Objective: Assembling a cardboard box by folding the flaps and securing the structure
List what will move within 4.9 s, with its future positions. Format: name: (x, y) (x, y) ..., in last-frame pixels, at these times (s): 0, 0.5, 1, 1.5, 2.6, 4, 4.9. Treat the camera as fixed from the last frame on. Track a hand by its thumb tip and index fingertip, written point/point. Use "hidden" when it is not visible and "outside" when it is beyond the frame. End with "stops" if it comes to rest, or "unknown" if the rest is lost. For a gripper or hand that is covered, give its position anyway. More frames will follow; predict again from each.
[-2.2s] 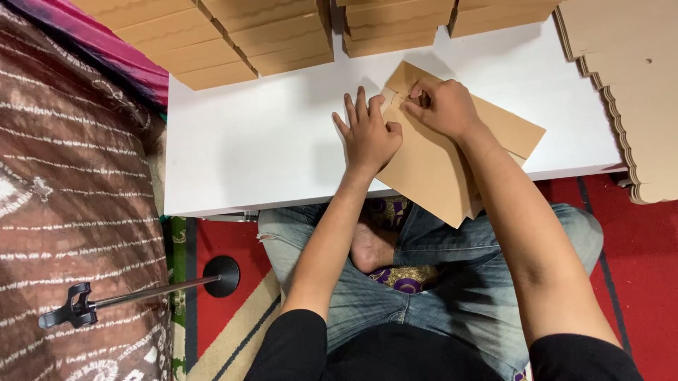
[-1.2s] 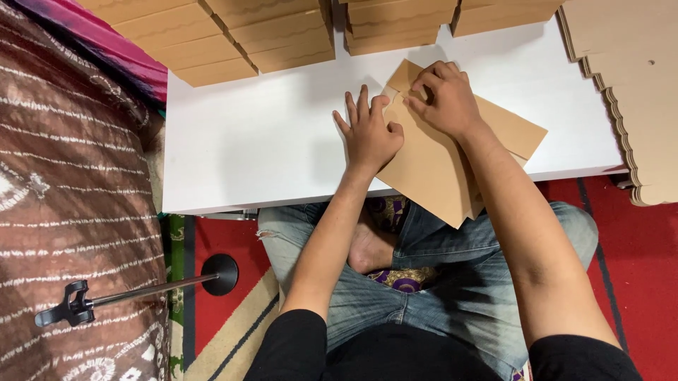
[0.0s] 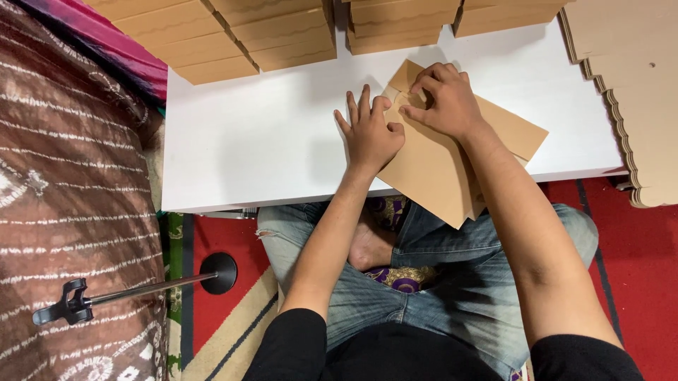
right hand: (403, 111)/(415, 94) (402, 110)/(413, 93) (408, 102)/(414, 92) (409, 101)/(416, 94) (397, 122)/(408, 95) (405, 104)/(411, 89) (409, 98)/(411, 89)

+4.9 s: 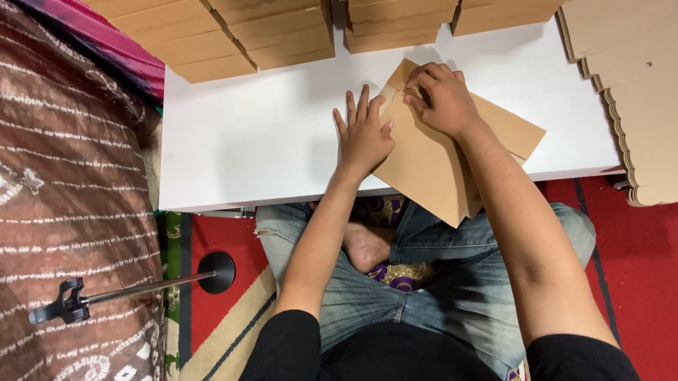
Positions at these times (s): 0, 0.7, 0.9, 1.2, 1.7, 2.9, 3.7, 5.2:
left hand: (386, 128)/(385, 102) (363, 165)/(348, 140) (362, 165)/(347, 139) (368, 157)/(344, 129) (396, 115)/(366, 87) (363, 164)/(329, 134) (399, 116)/(370, 92) (413, 109)/(413, 98)
right hand: (408, 97)/(409, 88) (408, 96)/(410, 87) (408, 96)/(409, 88) (407, 96)/(409, 87) (407, 96)/(410, 88) (412, 94)/(412, 89) (418, 92)/(409, 90) (420, 85)/(430, 72)

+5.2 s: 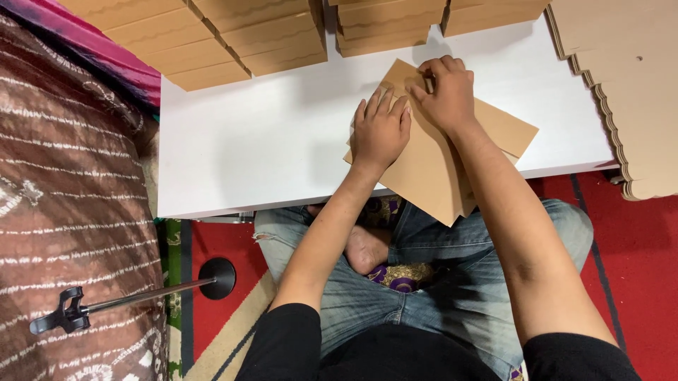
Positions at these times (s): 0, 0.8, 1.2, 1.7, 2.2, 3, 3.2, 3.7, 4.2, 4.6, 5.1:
right hand: (411, 85)/(421, 73) (416, 76)/(421, 75) (410, 89)/(418, 93) (416, 76)/(421, 80) (406, 91)/(413, 100) (415, 78)/(417, 84) (416, 77)/(420, 79) (403, 86)/(420, 72) (415, 71)/(422, 65) (427, 65)/(427, 64) (408, 82)/(427, 62)

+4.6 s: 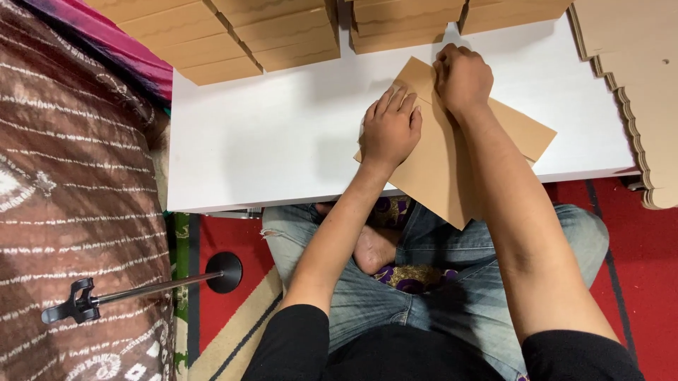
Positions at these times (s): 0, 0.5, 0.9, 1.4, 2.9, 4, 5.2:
right hand: (443, 64)/(443, 63) (423, 81)/(443, 61) (416, 84)/(442, 61) (435, 64)/(442, 59) (439, 83)/(433, 79) (429, 86)/(429, 83) (424, 92)/(441, 73)

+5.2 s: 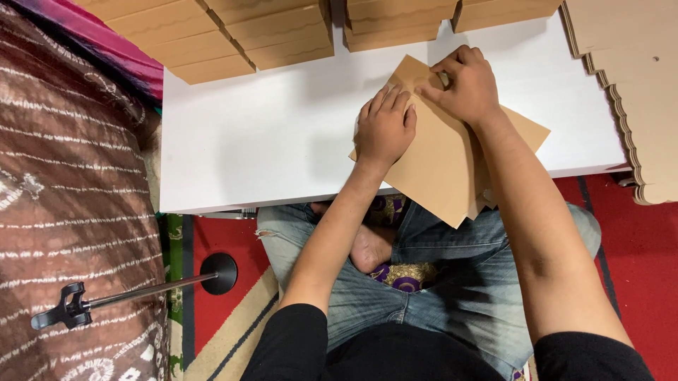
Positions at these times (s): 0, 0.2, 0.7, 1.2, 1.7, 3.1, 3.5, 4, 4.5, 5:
right hand: (418, 89)/(434, 70) (417, 90)/(421, 83) (416, 98)/(415, 90) (422, 82)/(422, 81) (431, 75)/(427, 73) (421, 93)/(419, 89) (416, 97)/(415, 92) (420, 87)/(419, 84) (427, 76)/(429, 79) (433, 72)/(430, 67)

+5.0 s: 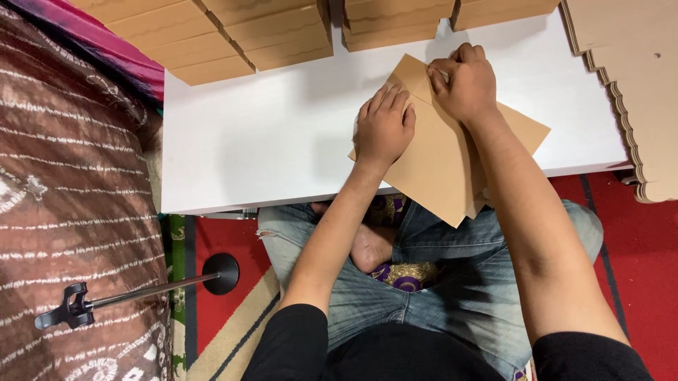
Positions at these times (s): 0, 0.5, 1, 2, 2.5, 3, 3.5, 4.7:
right hand: (432, 70)/(429, 65) (415, 89)/(435, 67) (428, 73)/(433, 67) (417, 95)/(418, 90) (415, 98)/(414, 97) (419, 88)/(417, 86) (430, 74)/(427, 74) (415, 98)/(417, 92)

